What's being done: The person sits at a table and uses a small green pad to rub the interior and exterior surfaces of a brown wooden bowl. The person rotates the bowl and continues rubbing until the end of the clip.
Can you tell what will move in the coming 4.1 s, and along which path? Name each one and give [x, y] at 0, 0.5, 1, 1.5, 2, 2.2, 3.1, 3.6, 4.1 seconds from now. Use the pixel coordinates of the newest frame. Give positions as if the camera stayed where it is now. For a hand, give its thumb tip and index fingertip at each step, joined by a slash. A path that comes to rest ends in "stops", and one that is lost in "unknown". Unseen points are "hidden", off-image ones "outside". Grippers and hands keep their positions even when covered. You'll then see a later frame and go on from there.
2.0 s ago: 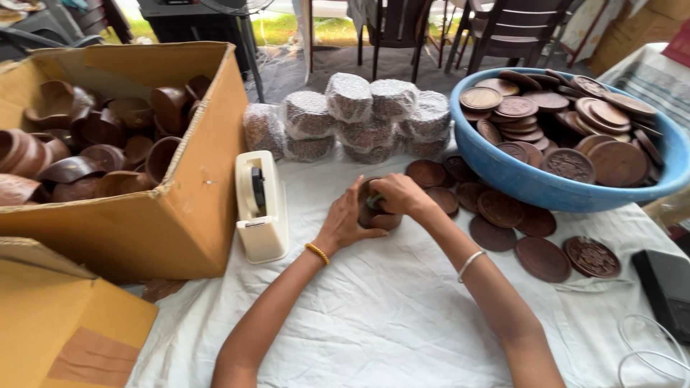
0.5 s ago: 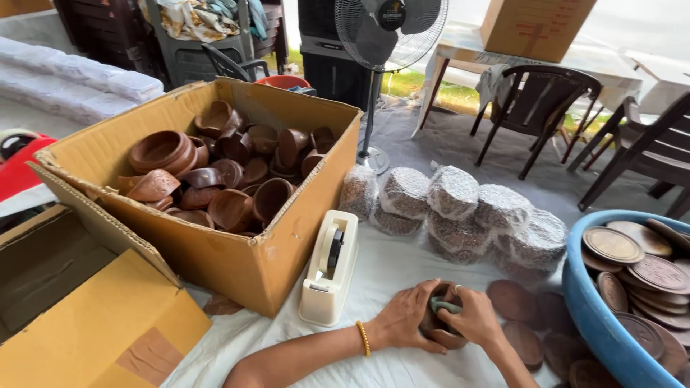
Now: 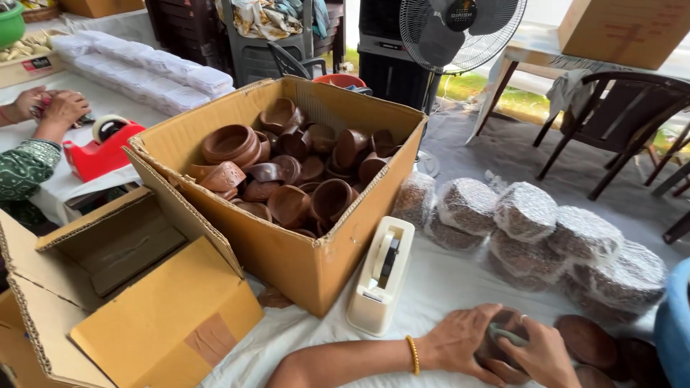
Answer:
brown wooden bowl: [502, 347] [502, 345] [508, 345] [505, 346] [502, 352] [505, 348] [497, 365] [498, 360] [505, 362]
small green pad: [505, 335] [507, 337] [504, 335] [506, 330] [502, 328] [508, 340] [486, 349] [502, 332] [493, 343]
left hand: [499, 386]/[492, 308] [498, 386]/[492, 307] outside/[490, 301] outside/[490, 305] outside/[499, 308] outside/[499, 307] outside/[495, 320] stops
right hand: [502, 338]/[515, 330] [502, 338]/[513, 331] [499, 343]/[509, 335] [506, 341]/[509, 328] [508, 339]/[506, 328] [520, 348]/[516, 341] [498, 359]/[492, 342] [515, 341]/[515, 332] [508, 354]/[491, 340]

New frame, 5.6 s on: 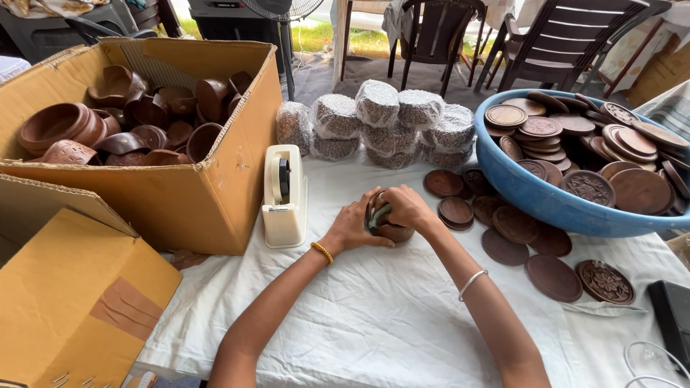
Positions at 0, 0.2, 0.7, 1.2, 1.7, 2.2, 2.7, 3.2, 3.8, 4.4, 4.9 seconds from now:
small green pad: [377, 216] [394, 210] [386, 198] [371, 215] [369, 196] [370, 189] [380, 184] [397, 183] [391, 212] [390, 217] [386, 222]
left hand: [392, 249]/[379, 189] [392, 249]/[379, 188] [390, 251]/[370, 186] [387, 246]/[359, 182] [390, 245]/[360, 181] [387, 244]/[354, 179] [386, 244]/[352, 180] [389, 243]/[358, 179] [391, 233]/[377, 180] [390, 231]/[384, 182] [392, 235]/[387, 184]
right hand: [393, 217]/[384, 210] [396, 209]/[397, 201] [387, 203]/[382, 190] [386, 213]/[370, 207] [384, 196]/[371, 188] [393, 204]/[369, 185] [402, 210]/[373, 183] [412, 193]/[393, 175] [404, 220]/[399, 215] [406, 220]/[399, 220] [399, 227]/[397, 222]

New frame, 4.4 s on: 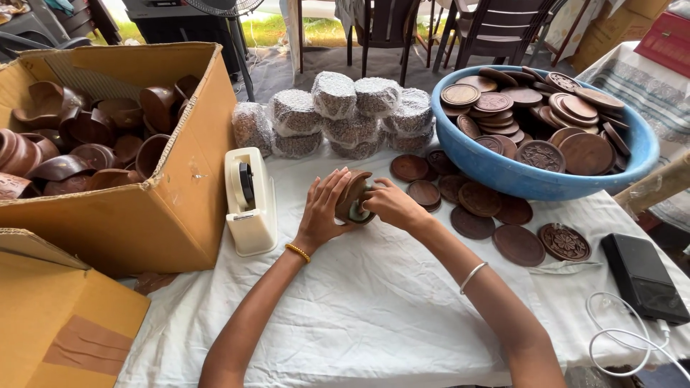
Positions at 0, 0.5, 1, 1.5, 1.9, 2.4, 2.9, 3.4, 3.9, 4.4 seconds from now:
small green pad: [359, 209] [355, 215] [358, 195] [349, 212] [366, 186] [355, 216] [350, 214] [355, 212] [364, 200] [359, 207]
right hand: [375, 210]/[368, 212] [369, 218]/[366, 214] [375, 208]/[377, 210] [367, 220]/[355, 216] [380, 203]/[382, 204] [365, 219]/[359, 214] [363, 216]/[352, 212] [364, 221]/[361, 216] [373, 209]/[373, 209] [370, 212]/[367, 210]

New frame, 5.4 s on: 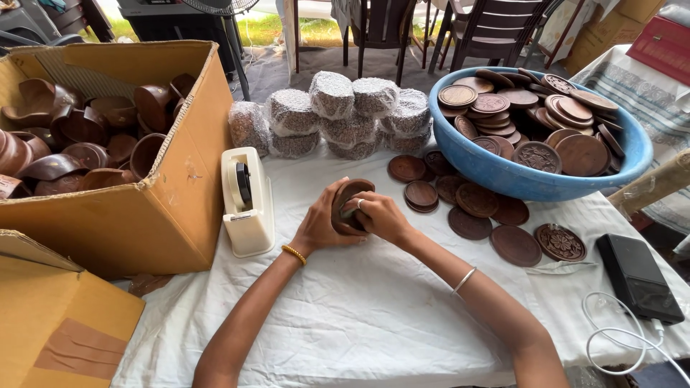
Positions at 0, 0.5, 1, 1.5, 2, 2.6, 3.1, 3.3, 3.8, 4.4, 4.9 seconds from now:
small green pad: [348, 212] [355, 200] [355, 199] [346, 218] [347, 213] [359, 205] [348, 220] [353, 221] [357, 224] [360, 207] [362, 192]
right hand: [360, 212]/[350, 203] [364, 207]/[360, 198] [353, 205]/[351, 192] [355, 223]/[343, 215] [355, 213]/[353, 209] [369, 208]/[365, 201] [354, 229]/[344, 217] [362, 226]/[355, 219] [365, 230]/[357, 221] [368, 224]/[365, 221] [363, 188]/[365, 179]

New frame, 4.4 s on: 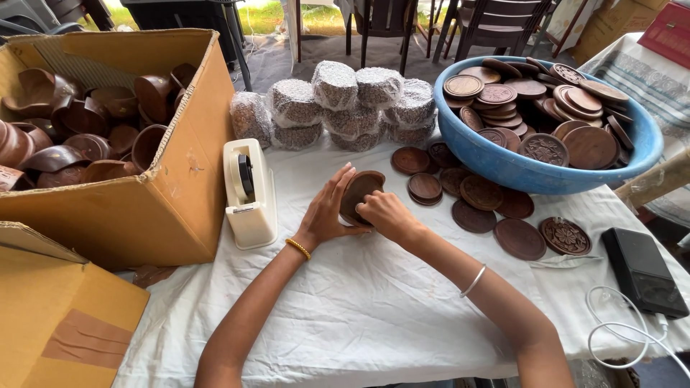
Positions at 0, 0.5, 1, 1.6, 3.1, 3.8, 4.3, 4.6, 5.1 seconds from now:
small green pad: [364, 198] [366, 184] [363, 182] [359, 193] [364, 206] [368, 206] [348, 186] stops
left hand: [370, 233]/[351, 171] [371, 223]/[350, 169] [365, 220]/[342, 168] [376, 224]/[338, 166] [363, 226]/[342, 165] [364, 226]/[348, 173] [365, 213]/[332, 158] [227, 130]/[96, 152] [110, 120]/outside
right hand: [373, 216]/[370, 213] [368, 179]/[370, 170] [377, 189]/[371, 182] [372, 204]/[360, 198] [370, 213]/[357, 206] [372, 213]/[360, 205] [358, 195]/[356, 184] stops

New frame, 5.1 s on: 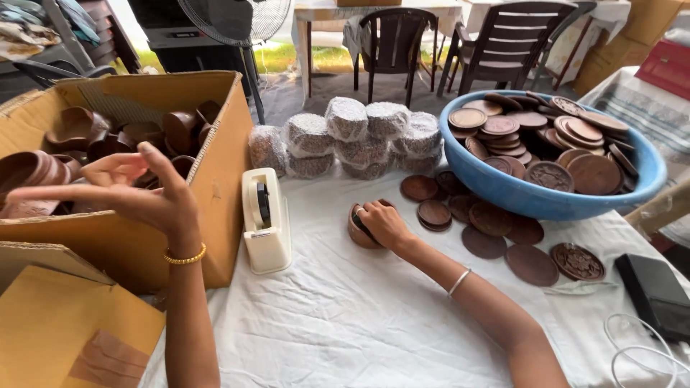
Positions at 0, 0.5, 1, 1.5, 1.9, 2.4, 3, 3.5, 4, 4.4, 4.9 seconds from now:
small green pad: [359, 218] [359, 228] [368, 228] [371, 230] [355, 226] [365, 232] [365, 231] [359, 228] [369, 238] [362, 221] [361, 220]
left hand: [145, 161]/[40, 201] [376, 250]/[351, 193] [378, 250]/[350, 202] [263, 168]/[201, 162] [375, 249]/[350, 199] [377, 254]/[349, 201] stops
right hand: [367, 218]/[360, 208] [371, 230]/[359, 222] [375, 231]/[363, 225] [384, 235]/[365, 228] [367, 231]/[360, 223] [373, 238]/[359, 231] [374, 233]/[365, 227] [363, 235]/[356, 229] [375, 235]/[372, 228] [371, 224]/[370, 220] [371, 216]/[367, 214]

